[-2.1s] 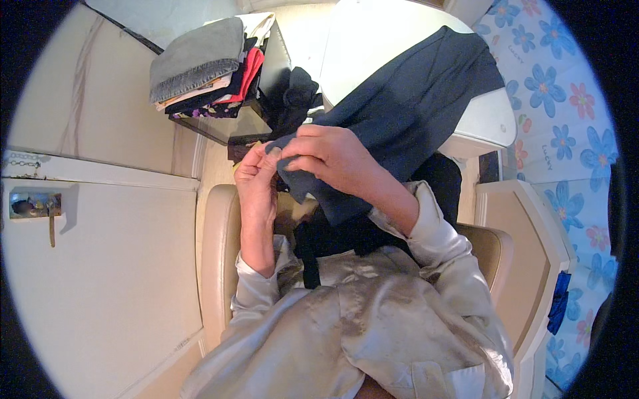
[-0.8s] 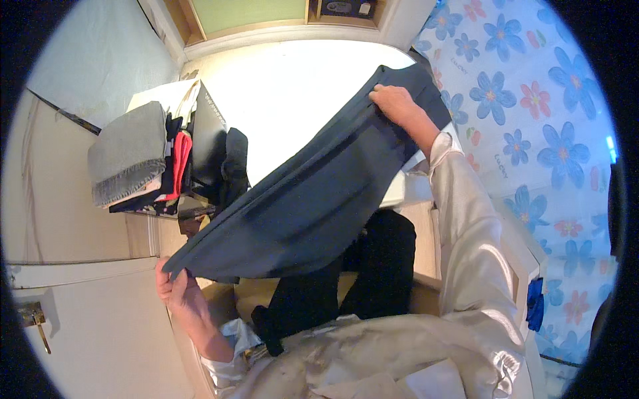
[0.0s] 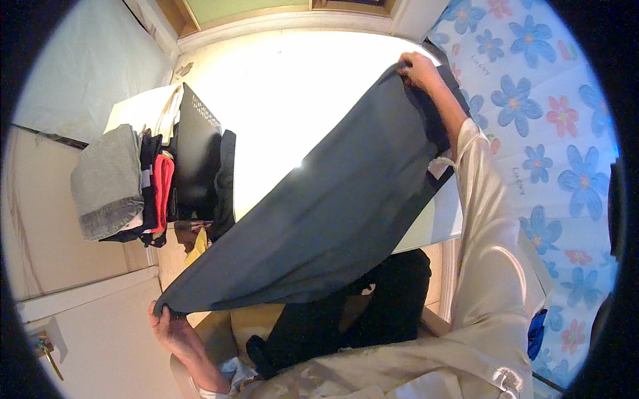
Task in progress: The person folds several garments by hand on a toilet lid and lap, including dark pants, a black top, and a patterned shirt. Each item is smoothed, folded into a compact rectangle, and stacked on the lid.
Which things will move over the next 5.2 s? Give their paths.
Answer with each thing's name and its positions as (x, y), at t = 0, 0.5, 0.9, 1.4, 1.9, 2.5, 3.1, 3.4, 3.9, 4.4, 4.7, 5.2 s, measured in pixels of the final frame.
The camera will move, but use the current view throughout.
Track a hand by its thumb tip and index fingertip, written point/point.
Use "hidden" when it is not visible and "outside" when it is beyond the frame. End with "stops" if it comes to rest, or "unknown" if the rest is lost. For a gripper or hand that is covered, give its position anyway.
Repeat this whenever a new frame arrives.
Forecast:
dark gray pants: (334, 204) (302, 179) (292, 167) (283, 197) (285, 199) (285, 228) (294, 242) (296, 245) (310, 238) (299, 270) (297, 286) (308, 288)
left hand: (164, 309)/(157, 298) (174, 286)/(169, 283) (167, 267)/(161, 265) (160, 254)/(156, 251) (164, 251)/(162, 246) (169, 254)/(165, 257) (200, 268)/(191, 264) (203, 269)/(194, 265) (207, 272)/(201, 269) (192, 276)/(185, 268) (195, 279)/(188, 271) (184, 285)/(172, 276)
right hand: (395, 72)/(399, 64) (347, 49)/(349, 31) (302, 233)/(297, 230) (266, 264)/(265, 251) (247, 298)/(240, 279) (266, 328)/(266, 311) (277, 355)/(273, 340) (293, 349)/(290, 336) (277, 361)/(267, 359) (282, 375)/(272, 368) (288, 379)/(279, 374) (283, 384)/(277, 378)

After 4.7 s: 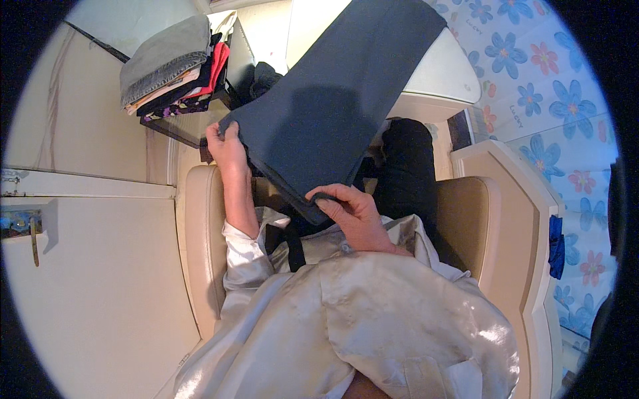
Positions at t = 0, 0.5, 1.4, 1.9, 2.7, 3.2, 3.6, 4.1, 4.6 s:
dark gray pants: (334, 98) (345, 89) (318, 73) (326, 72) (315, 76) (307, 87) (315, 81) (356, 57) (360, 57)
left hand: (234, 124)/(227, 121) (223, 121)/(216, 109) (162, 117)/(153, 111) (167, 113)/(161, 105) (174, 109)/(167, 103) (163, 116)/(157, 109) (172, 109)/(168, 102) (252, 24)/(251, 26) (290, 50)/(272, 40)
right hand: (319, 203)/(309, 197) (315, 203)/(309, 192) (257, 198)/(252, 188) (283, 172)/(278, 164) (303, 182)/(292, 161) (249, 206)/(248, 189) (271, 182)/(270, 168) (360, 93)/(353, 91) (372, 103)/(368, 108)

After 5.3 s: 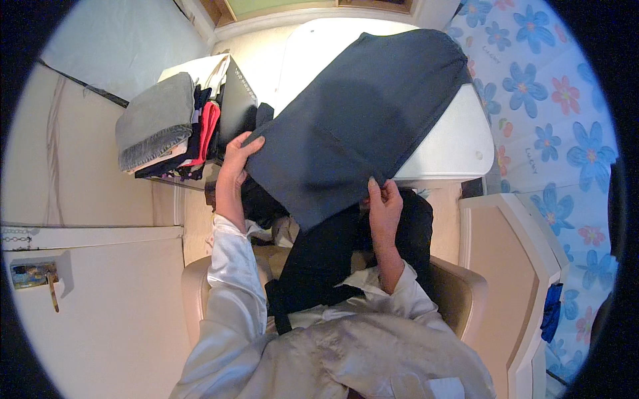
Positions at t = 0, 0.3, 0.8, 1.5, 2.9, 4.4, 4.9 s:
dark gray pants: (354, 122) (355, 121) (361, 115) (360, 112) (371, 104) (359, 108) (362, 106)
left hand: (262, 138)/(263, 135) (269, 130)/(264, 132) (264, 125)/(260, 130) (267, 108)/(261, 101) (301, 123)/(307, 108) (355, 126)/(341, 106) (348, 126)/(341, 107)
right hand: (371, 180)/(373, 192) (373, 178)/(376, 188) (378, 162)/(389, 159) (398, 114)/(396, 120) (434, 63)/(430, 44) (402, 103)/(397, 97) (400, 116)/(387, 92)

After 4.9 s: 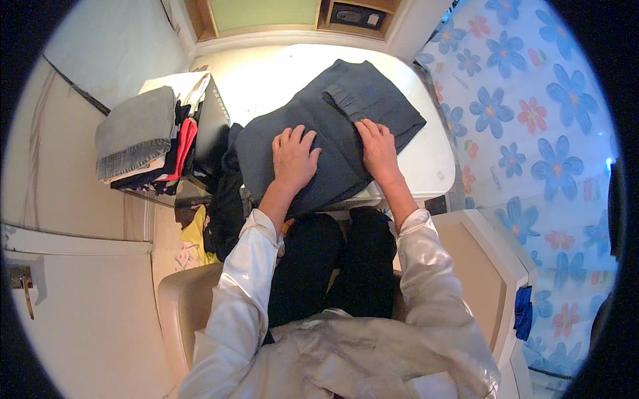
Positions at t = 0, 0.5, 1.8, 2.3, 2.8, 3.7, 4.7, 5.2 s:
dark gray pants: (332, 132) (328, 135) (325, 140) (316, 144) (294, 168) (294, 180) (290, 187) (291, 193)
left hand: (318, 150)/(313, 132) (317, 152)/(312, 136) (240, 133)/(239, 130) (210, 154)/(204, 143) (169, 162)/(167, 152) (176, 210)/(171, 204) (201, 232)/(199, 225) (204, 232)/(202, 226)
right hand: (367, 141)/(356, 119) (368, 131)/(360, 114) (291, 206)/(279, 193) (293, 227)/(290, 206) (275, 262)/(276, 246) (300, 276)/(291, 258) (324, 177)/(322, 154) (327, 169)/(324, 157)

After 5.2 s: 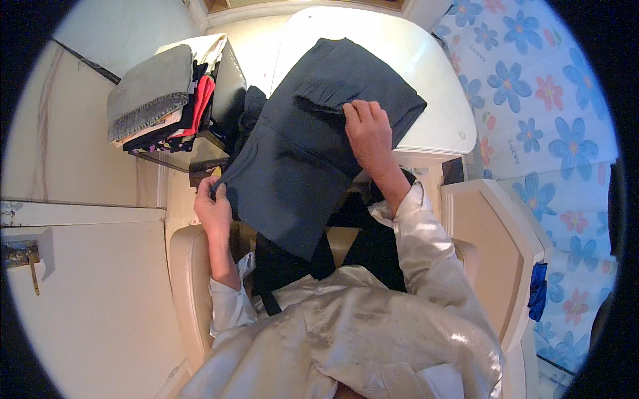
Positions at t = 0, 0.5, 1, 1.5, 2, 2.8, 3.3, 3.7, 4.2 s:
dark gray pants: (312, 145) (309, 144) (310, 144) (319, 132) (346, 92) (361, 92) stops
left hand: (221, 186)/(219, 180) (221, 186)/(219, 180) (219, 182)/(216, 174) (210, 168)/(211, 161) (316, 7)/(313, 10) (362, 106)/(360, 70) (358, 152)/(365, 108) (372, 163)/(370, 110) (354, 147)/(356, 115)
right hand: (350, 119)/(347, 107) (340, 140)/(339, 122) (297, 262)/(293, 237) (318, 229)/(315, 213) (411, 88)/(410, 78) (415, 98)/(430, 82) (396, 148)/(400, 138) (376, 147)/(376, 131) (369, 152)/(368, 144)

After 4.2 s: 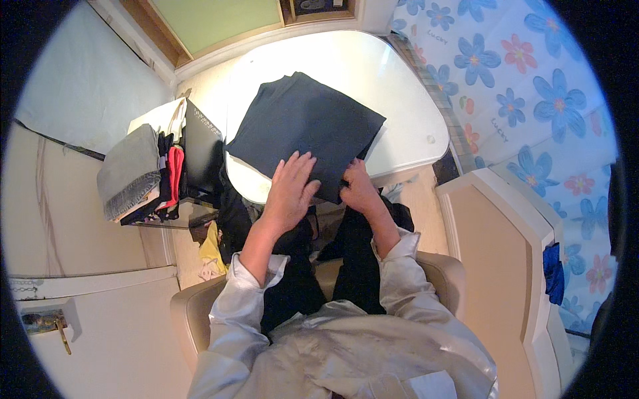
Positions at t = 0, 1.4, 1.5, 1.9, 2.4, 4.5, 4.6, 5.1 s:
dark gray pants: (308, 130) (313, 148) (313, 148) (308, 136) (312, 102) (316, 119) (318, 118) (317, 124)
left hand: (316, 187)/(310, 155) (297, 96)/(287, 72) (298, 101)/(291, 78) (286, 83)/(282, 72) (262, 132)/(269, 127) (291, 176)/(288, 153) (297, 173)/(296, 150) (305, 159)/(304, 140)
right hand: (337, 185)/(334, 177) (361, 127)/(368, 113) (358, 129)/(365, 114) (360, 113)/(369, 107) (364, 123)/(361, 120) (377, 164)/(363, 147) (383, 157)/(368, 143) (384, 157)/(371, 147)

